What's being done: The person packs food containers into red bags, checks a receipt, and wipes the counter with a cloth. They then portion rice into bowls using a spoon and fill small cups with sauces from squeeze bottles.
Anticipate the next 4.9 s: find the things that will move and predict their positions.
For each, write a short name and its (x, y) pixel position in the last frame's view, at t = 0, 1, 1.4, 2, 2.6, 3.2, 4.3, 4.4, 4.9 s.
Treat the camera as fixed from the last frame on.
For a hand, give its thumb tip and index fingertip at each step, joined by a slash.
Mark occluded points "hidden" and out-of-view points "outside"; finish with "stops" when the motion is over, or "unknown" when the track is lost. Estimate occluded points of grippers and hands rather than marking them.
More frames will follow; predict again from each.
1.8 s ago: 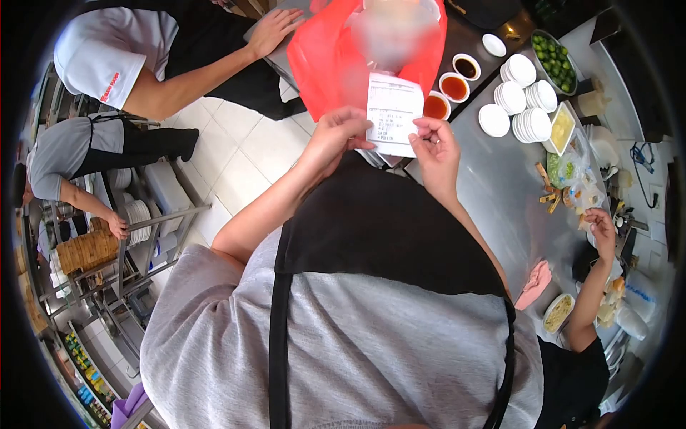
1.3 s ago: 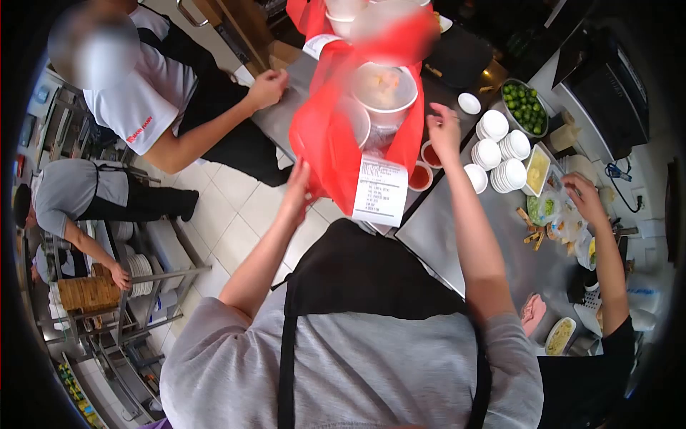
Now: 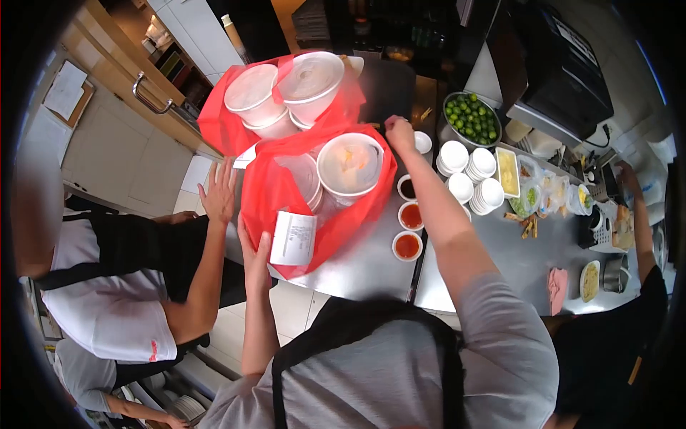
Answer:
wooden clothespin: (371, 127) (483, 177) (527, 204) (522, 242) stops
pink cloth: (557, 289) (557, 289) (557, 289) (557, 278) (566, 226) (542, 267) stops
white order ticket: hidden hidden hidden hidden hidden hidden (668, 199) (658, 188) hidden
left hand: (265, 227)/(244, 210) (228, 203)/(217, 189) (196, 216)/(180, 200) (248, 246)/(237, 219) (507, 268)/(505, 258) (473, 280)/(476, 269) (543, 294)/(544, 288) (546, 294)/(548, 288) (534, 291)/(538, 285)
right hand: (389, 122)/(389, 121) (416, 92)/(417, 90) (525, 201)/(532, 199) (550, 267)/(549, 267) (559, 218)/(559, 219) (603, 228)/(605, 220) (666, 213)/(671, 205) (662, 208)/(666, 196) (664, 213)/(667, 206)

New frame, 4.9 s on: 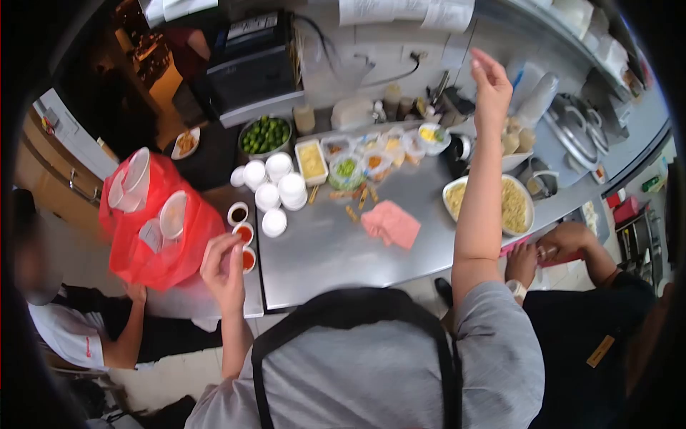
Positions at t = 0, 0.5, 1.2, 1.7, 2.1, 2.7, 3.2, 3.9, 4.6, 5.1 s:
pink cloth: (391, 224) (406, 201) (413, 249) (420, 229) (374, 233) (315, 252) (400, 238) (404, 241) (397, 233) (410, 208)
short stack of white sauce dishes: (274, 222) (274, 222) (274, 222) (274, 222) (274, 222) (274, 222) (277, 225) (255, 198) (266, 192) (269, 193)
left hand: (238, 244)/(237, 237) (260, 232)/(259, 225) (344, 227)/(345, 223) (344, 226)/(347, 220) (299, 268)/(299, 264) (274, 237)/(268, 239) (269, 230)/(266, 225) (246, 203)/(244, 196) (258, 195)/(256, 189) (274, 207)/(276, 207)
right hand: (474, 60)/(476, 50) (419, 190)/(416, 187) (406, 258)/(401, 239) (415, 236)/(419, 219) (364, 242)/(365, 222) (313, 262)/(303, 244) (391, 266)/(393, 259) (404, 295)/(406, 298) (387, 251)/(394, 233) (410, 215)/(410, 200)

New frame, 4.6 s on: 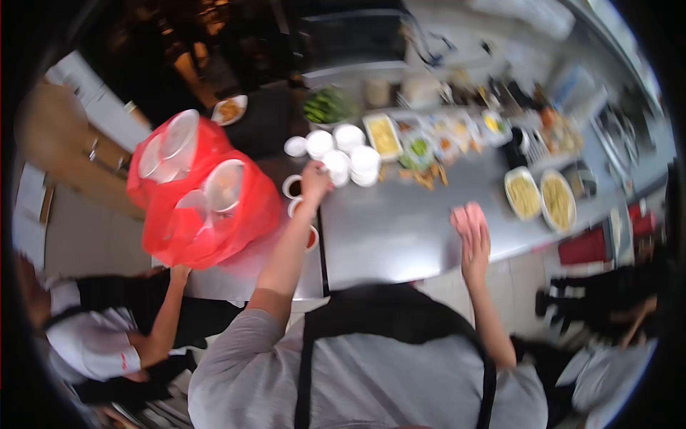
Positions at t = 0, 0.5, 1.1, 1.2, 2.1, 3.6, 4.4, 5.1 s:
pink cloth: (466, 219) (473, 195) (544, 248) hidden hidden (552, 200) (548, 191) (544, 196)
square white bowl of fried rice: (522, 194) (522, 194) (522, 194) (522, 194) (479, 211) (413, 218) (401, 203) (401, 203)
large round bowl of fried rice: (557, 201) (557, 201) (557, 201) (557, 201) (528, 210) (480, 186) (479, 187) (465, 205)
left hand: (327, 168)/(323, 162) (354, 182)/(355, 182) (495, 190)/(492, 191) (501, 184)/(498, 185) (469, 223)/(461, 205) (409, 242)/(396, 230) (481, 205)/(472, 201) (451, 187)/(443, 181)
right hand: (467, 236)/(476, 219) (478, 202)/(480, 188) (555, 251)/(553, 240) (577, 244)/(576, 239) (553, 227)/(553, 212) (551, 191)/(556, 184) (548, 189)/(551, 178) (593, 178)/(591, 177)

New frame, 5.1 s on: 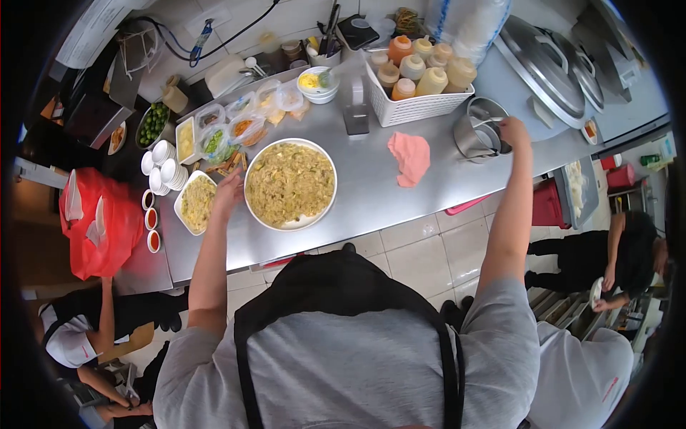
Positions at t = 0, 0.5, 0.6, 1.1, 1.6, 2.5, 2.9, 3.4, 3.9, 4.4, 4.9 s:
metal spoon: (492, 121) (282, 172) (255, 184) (263, 208) (263, 171) (313, 153) (284, 179) (258, 192) (270, 174) (391, 139) (486, 122)
left hand: (240, 177)/(242, 169) (239, 197)/(254, 195) (235, 192)/(250, 191) (228, 185)/(244, 178) (232, 171)/(246, 168) (241, 157)/(250, 155) (239, 161)/(247, 156) (229, 167)/(240, 162) (232, 167)/(242, 164) (235, 171)/(245, 165) (256, 209)/(256, 197)
right hand: (503, 123)/(502, 122) (322, 187)/(311, 177) (292, 193)/(277, 184) (298, 205)/(282, 202) (292, 172)/(283, 168) (337, 162)/(332, 156) (315, 185)/(305, 180) (299, 194)/(284, 189) (302, 174)/(293, 171) (374, 161)/(366, 151) (493, 119)/(497, 116)

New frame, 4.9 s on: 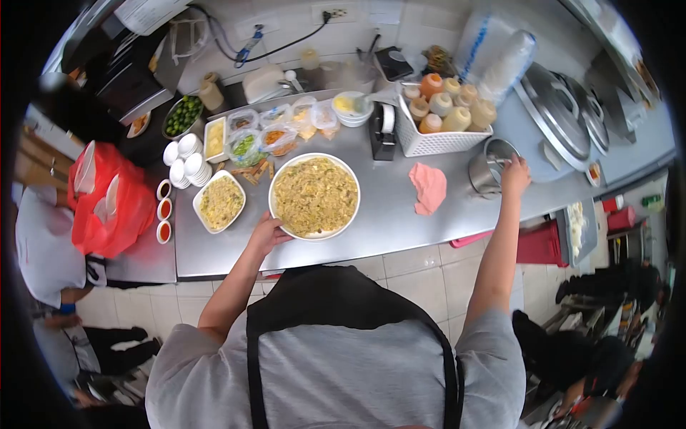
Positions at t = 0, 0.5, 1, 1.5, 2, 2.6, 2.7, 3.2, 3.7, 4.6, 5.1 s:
pink cloth: (428, 187) (432, 184) (358, 196) (349, 233) (370, 180) stops
large round bowl of fried rice: (314, 196) (299, 197) (278, 193) stops
small empty white bowl: hidden hidden hidden hidden hidden hidden hidden hidden hidden (445, 278) (445, 198)
left hand: (282, 217)/(282, 206) (269, 228)/(269, 217) (254, 223)/(255, 213) (227, 238)/(232, 233) (229, 235)/(234, 234) (229, 233)/(234, 234) (229, 233)/(233, 235) (229, 232)/(233, 234) (230, 233)/(233, 234) (228, 236)/(232, 238) (178, 169)/(170, 164)
right hand: (508, 159)/(512, 157) (431, 188)/(432, 176) (349, 211)/(348, 189) (327, 232)/(326, 235) (310, 293)/(310, 291) (339, 235)/(342, 228) (339, 236)/(342, 229) (341, 234)/(343, 228) (346, 235)/(348, 229) (434, 281)/(429, 278) (455, 209)/(465, 197)

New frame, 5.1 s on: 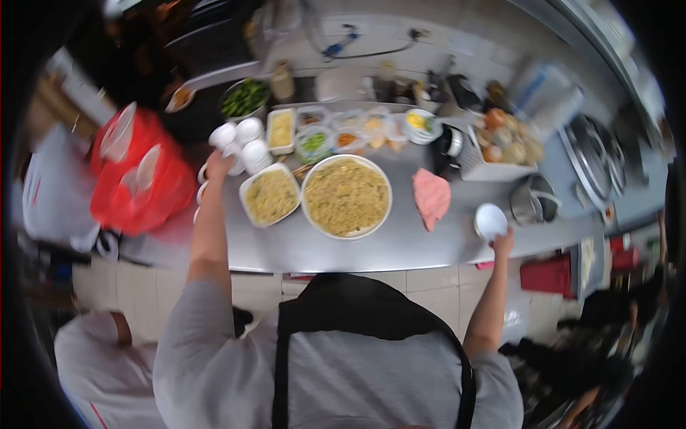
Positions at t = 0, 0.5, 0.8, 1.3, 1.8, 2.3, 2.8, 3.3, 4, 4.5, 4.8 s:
small white sauce dish: (230, 156) (224, 155) (223, 160) (290, 175) (359, 177) (366, 179) (368, 171) (236, 173) (230, 187) stops
small white sauce dish: hidden hidden hidden (234, 158) (234, 158) (234, 158) (234, 158) (234, 158) (230, 158) (219, 152) (270, 147)
red sauce squeeze bottle: (494, 119) (494, 119) (493, 120) (539, 89) (414, 156) (424, 156) (421, 155) (489, 90) (495, 120) stops
beige squeeze bottle: (532, 152) (532, 152) (532, 152) (532, 152) (532, 152) (532, 152) (532, 152) (532, 152) (536, 150) (539, 148) (583, 129)
left hand: (232, 153)/(222, 146) (210, 150)/(209, 147) (216, 165)/(216, 157) (279, 182)/(281, 171) (343, 173)/(345, 170) (352, 174)/(354, 173) (351, 168)/(357, 167) (225, 179)/(228, 177) (221, 155)/(218, 158) (210, 153)/(208, 153) (258, 152)/(260, 148)
right hand: (498, 232)/(507, 224) (520, 141)/(526, 136) (495, 124)/(497, 104) (542, 83)/(560, 72) (435, 165)/(417, 136) (429, 157)/(407, 148) (433, 161)/(415, 137) (480, 92)/(495, 74) (506, 114)/(514, 112) (534, 144)/(548, 131) (580, 118)/(610, 120)

